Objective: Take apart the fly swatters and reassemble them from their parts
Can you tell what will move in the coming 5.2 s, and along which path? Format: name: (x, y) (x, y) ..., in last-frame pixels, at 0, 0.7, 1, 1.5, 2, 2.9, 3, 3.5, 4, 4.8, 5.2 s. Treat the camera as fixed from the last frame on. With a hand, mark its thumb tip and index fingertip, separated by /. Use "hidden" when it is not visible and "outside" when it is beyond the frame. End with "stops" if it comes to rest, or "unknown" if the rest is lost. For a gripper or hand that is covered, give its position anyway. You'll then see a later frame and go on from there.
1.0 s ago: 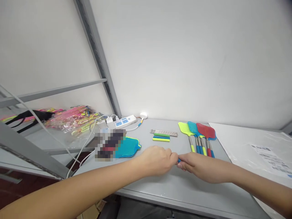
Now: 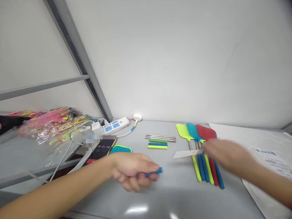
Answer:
blue handle grip: (153, 173) (165, 157) (166, 152) (164, 150) stops
metal telescopic rod: (190, 153) (189, 142) (193, 139) (192, 135) (189, 137) (186, 140) (185, 138) (168, 144) (156, 130) (159, 130) (156, 133)
left hand: (162, 167)/(150, 179) (159, 158)/(161, 158) (159, 153)/(161, 154) (160, 150)/(162, 149) (162, 151)/(162, 149) (164, 153)/(165, 141) (165, 154)/(166, 142) (163, 153)/(164, 155) (156, 147)/(160, 150) (148, 137)/(156, 147) (165, 157)/(166, 146)
right hand: (214, 152)/(212, 154) (199, 146)/(198, 146) (200, 144)/(197, 144) (202, 143)/(199, 139) (200, 145)/(197, 142) (197, 145)/(194, 142) (196, 142)/(194, 139) (181, 145)/(175, 133) (162, 138)/(158, 135) (170, 135)/(166, 134) (161, 133)/(162, 135)

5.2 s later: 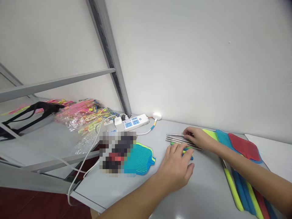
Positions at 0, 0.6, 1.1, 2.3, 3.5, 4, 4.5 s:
yellow-green swatter head: (210, 133) (210, 133) (210, 133) (210, 133) (192, 140) (203, 151) (213, 166)
yellow-green handle grip: (234, 190) (234, 190) (234, 190) (234, 190) (276, 218) outside outside
metal telescopic rod: (224, 163) (224, 163) (224, 163) (223, 158) (224, 172) (241, 187) (252, 200)
left hand: (195, 166)/(195, 153) (190, 163)/(188, 147) (190, 161)/(187, 146) (189, 155)/(185, 139) (196, 140)/(194, 145) (205, 154)/(200, 140) (214, 157)/(206, 151)
right hand: (186, 135)/(185, 137) (188, 136)/(184, 139) (190, 136)/(186, 140) (225, 148)/(221, 150) (226, 167)/(235, 182) (231, 169)/(240, 191) (236, 182)/(253, 207)

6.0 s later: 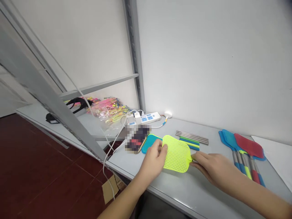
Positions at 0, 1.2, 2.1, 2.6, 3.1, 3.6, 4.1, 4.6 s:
yellow-green swatter head: (176, 155) (154, 145) (153, 143) stops
yellow-green handle grip: hidden (202, 152) (245, 184) (253, 179) (223, 153) (243, 146) (210, 146) (194, 157)
metal telescopic rod: (195, 161) (168, 146) hidden hidden hidden (247, 139) outside (259, 149)
left hand: (168, 145)/(165, 151) (153, 156)/(153, 147) (247, 175)/(237, 192) (254, 182)/(250, 192) (223, 149)/(218, 160) (236, 147)/(230, 156) (214, 148)/(215, 153) (193, 158)/(191, 160)
right hand: (193, 164)/(196, 166) (168, 147)/(174, 150) (255, 137)/(260, 154) outside (233, 120)/(240, 136) (254, 113)/(266, 124) outside unknown

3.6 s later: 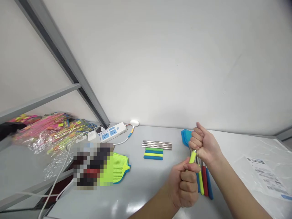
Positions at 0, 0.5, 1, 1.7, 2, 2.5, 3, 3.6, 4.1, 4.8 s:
yellow-green handle grip: (192, 159) (165, 165) (159, 174) (154, 161) stops
metal telescopic rod: (195, 150) (222, 153) (203, 160) (184, 167) (182, 167) (181, 162) (177, 158) (173, 172) (170, 168) (167, 166)
left hand: (187, 161)/(183, 172) (169, 169)/(172, 171) (156, 176)/(155, 178) (154, 166)/(155, 161) (154, 166)/(155, 166) (150, 168)/(152, 170) (150, 178)/(146, 162) (152, 177)/(146, 159) unknown
right hand: (200, 122)/(207, 135) (234, 118)/(242, 133) unknown

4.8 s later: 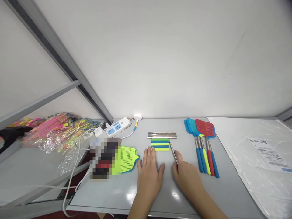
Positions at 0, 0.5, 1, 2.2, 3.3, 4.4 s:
metal telescopic rod: (174, 153) (173, 153) (172, 153) (171, 153) (175, 144) (162, 131)
right hand: (177, 163)/(175, 153) (177, 164)/(175, 153) (176, 166)/(175, 153) (174, 163)/(172, 151) (183, 152)/(180, 148) (168, 129)/(165, 131)

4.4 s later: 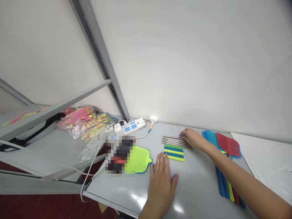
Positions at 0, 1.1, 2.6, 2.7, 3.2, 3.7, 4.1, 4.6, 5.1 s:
red fly swatter: (229, 157) (229, 157) (229, 157) (229, 157) (231, 153) (210, 157) (211, 167) (202, 171) (194, 171)
left hand: (173, 175)/(167, 155) (172, 173)/(167, 155) (224, 153)/(217, 153) (225, 153)/(219, 153) (237, 155)/(234, 158) (216, 148)/(216, 157) (217, 166)/(219, 174) (199, 175)/(195, 175) (190, 177)/(186, 180)
right hand: (183, 136)/(180, 138) (214, 152)/(208, 150) (237, 184)/(233, 174) (237, 184)/(233, 174) (236, 184)/(233, 174) (229, 183)/(228, 172) (235, 175)/(233, 161) (216, 173)/(209, 175) unknown

